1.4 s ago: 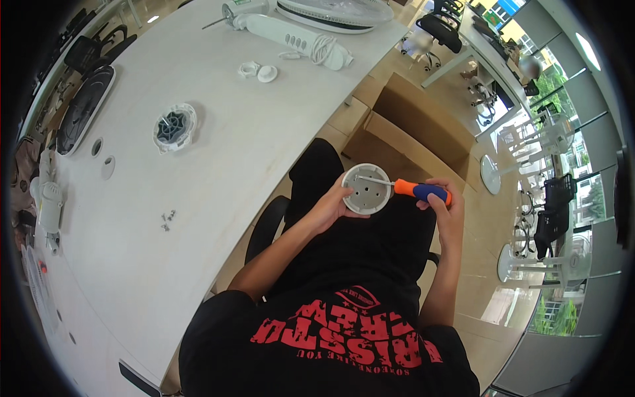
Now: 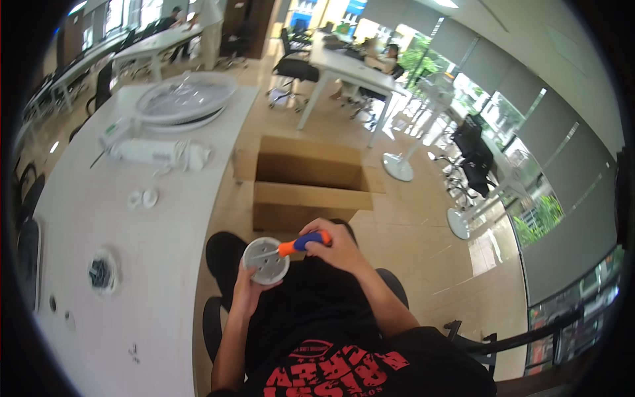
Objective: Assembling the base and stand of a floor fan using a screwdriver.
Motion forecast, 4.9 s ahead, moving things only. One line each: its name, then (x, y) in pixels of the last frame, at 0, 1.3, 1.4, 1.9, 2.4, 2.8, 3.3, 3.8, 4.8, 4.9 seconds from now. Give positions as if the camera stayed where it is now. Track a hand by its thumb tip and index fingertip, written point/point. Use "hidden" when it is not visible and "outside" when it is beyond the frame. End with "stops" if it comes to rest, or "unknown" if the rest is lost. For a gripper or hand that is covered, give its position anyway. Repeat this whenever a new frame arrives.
orange and blue screwdriver: (300, 244) (300, 243) (300, 242) (306, 232) (285, 222) (281, 232) (273, 238) (267, 245) (239, 248) (239, 249)
left hand: (252, 266)/(254, 248) (247, 257)/(256, 247) (248, 258)/(256, 248) (249, 255)/(256, 245) (252, 255)/(258, 243) (250, 252)/(259, 240) (251, 252)/(260, 240) (251, 254)/(258, 241) (245, 256)/(252, 246) (245, 256)/(252, 245)
right hand: (306, 246)/(303, 234) (306, 246)/(303, 234) (305, 246)/(303, 234) (311, 237)/(311, 222) (294, 214)/(291, 202) (283, 220)/(281, 212) (272, 231)/(272, 221) (263, 245)/(264, 229) (239, 270)/(229, 260) (239, 270)/(228, 260)

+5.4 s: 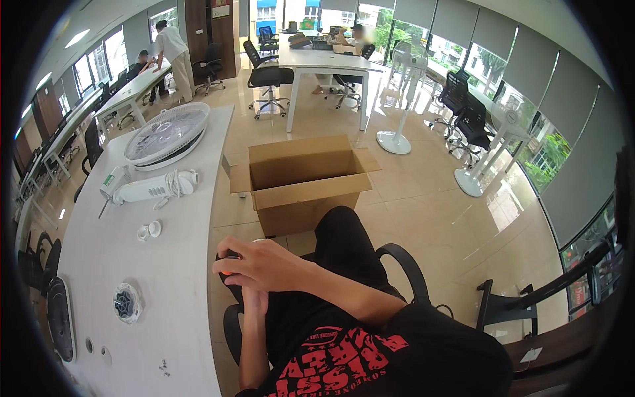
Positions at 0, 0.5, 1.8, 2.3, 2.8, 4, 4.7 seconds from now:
orange and blue screwdriver: (229, 268) (234, 256) (231, 268) (233, 253) (238, 264) (233, 252) (225, 260)

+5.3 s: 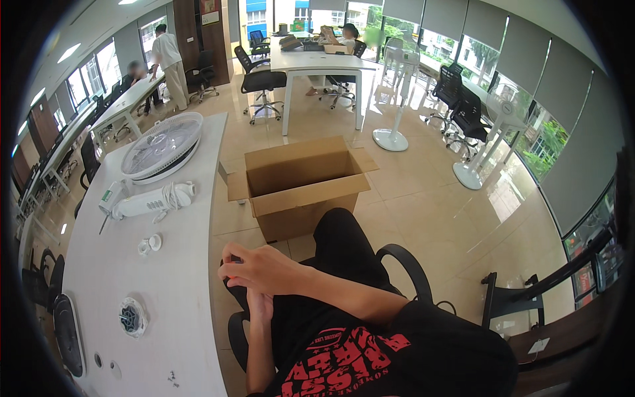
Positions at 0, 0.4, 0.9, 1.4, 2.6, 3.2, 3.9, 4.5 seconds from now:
orange and blue screwdriver: (234, 261) (233, 263) (236, 257) (233, 259) (228, 269) (238, 255) (231, 271) (228, 273)

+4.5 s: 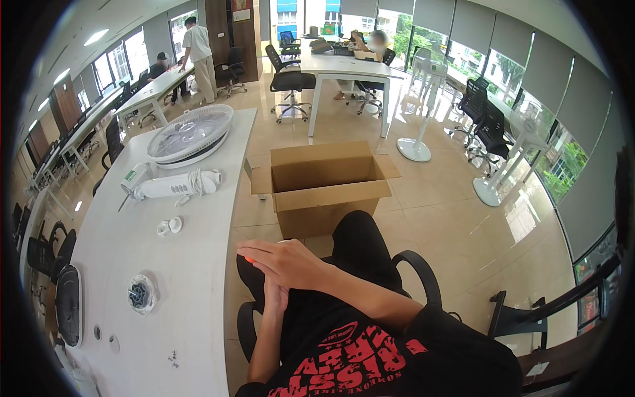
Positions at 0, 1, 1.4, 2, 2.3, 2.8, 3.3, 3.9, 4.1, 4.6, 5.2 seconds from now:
round white plastic fan part with grey metal plate: hidden hidden hidden (294, 254) (291, 261) (286, 272) (291, 265) (293, 259) (294, 258) (290, 263) (276, 268)
orange and blue screwdriver: (249, 259) (257, 249) (263, 242) (257, 241) (250, 248) (254, 259) (263, 254) (263, 253) (264, 253) (259, 255) (252, 261)
left hand: (268, 262)/(275, 252) (272, 264)/(275, 253) (270, 261)/(276, 251) (272, 263)/(277, 253) (270, 263)/(274, 252) (270, 262)/(276, 252) (277, 260)/(281, 250) (280, 261)/(281, 248) (283, 260)/(283, 247) (276, 259)/(278, 249) (265, 273)/(264, 261)
right hand: (252, 267)/(244, 256) (254, 260)/(245, 249) (257, 260)/(249, 248) (251, 261)/(246, 253) (256, 265)/(248, 257) (259, 266)/(248, 255) (262, 260)/(256, 248) (264, 259)/(259, 247) (267, 255)/(259, 244) (263, 259)/(249, 250) (257, 264)/(247, 247)

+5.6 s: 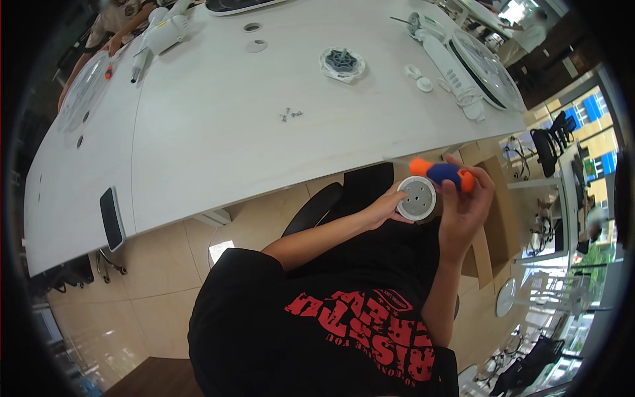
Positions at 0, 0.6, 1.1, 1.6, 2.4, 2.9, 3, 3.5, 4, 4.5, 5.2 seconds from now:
orange and blue screwdriver: (437, 173) (332, 122) (325, 114) (345, 116) (457, 218) (457, 223) (457, 222) (456, 223) (453, 222) stops
small metal screw: hidden hidden (283, 110) (296, 106) (414, 202) (414, 208) (414, 207) (415, 209) (413, 209) (412, 208) hidden
left hand: (406, 192)/(412, 181) (408, 197)/(413, 199) (407, 195)/(412, 198) (409, 195)/(412, 191) (399, 191)/(405, 180) (401, 202)/(403, 180) (401, 203)/(403, 180) (403, 206)/(403, 180) (403, 207)/(403, 180) (402, 207)/(402, 180) (406, 211)/(404, 181)
right hand: (441, 178)/(462, 164) (339, 134)/(343, 113) (330, 123)/(334, 103) (353, 125)/(356, 105) (472, 223)/(474, 210) (470, 227)/(471, 215) (469, 227)/(471, 215) (468, 227)/(471, 215) (465, 228)/(468, 216) stops

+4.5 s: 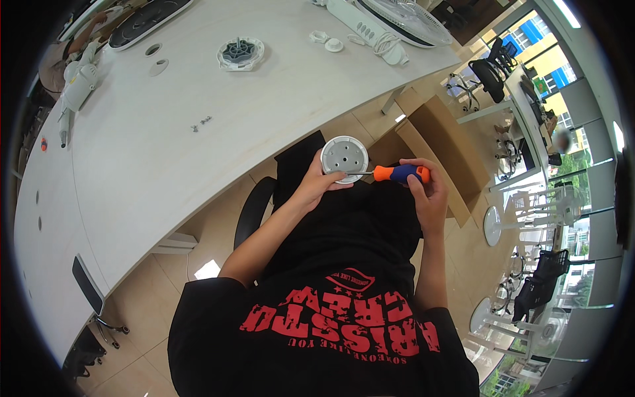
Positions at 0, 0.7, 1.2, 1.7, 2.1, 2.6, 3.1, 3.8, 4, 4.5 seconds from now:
orange and blue screwdriver: (396, 174) (395, 172) (401, 174) (397, 175) (387, 181) (386, 183) (386, 184) (384, 182) (380, 177) (366, 176)
right hand: (410, 176)/(408, 161) (410, 175)/(409, 161) (415, 174)/(415, 160) (410, 179)/(411, 163) (398, 192)/(398, 170) (396, 194)/(397, 172) (394, 196)/(395, 173) (390, 191)/(393, 170) (386, 186)/(389, 166) (367, 184)/(366, 159)

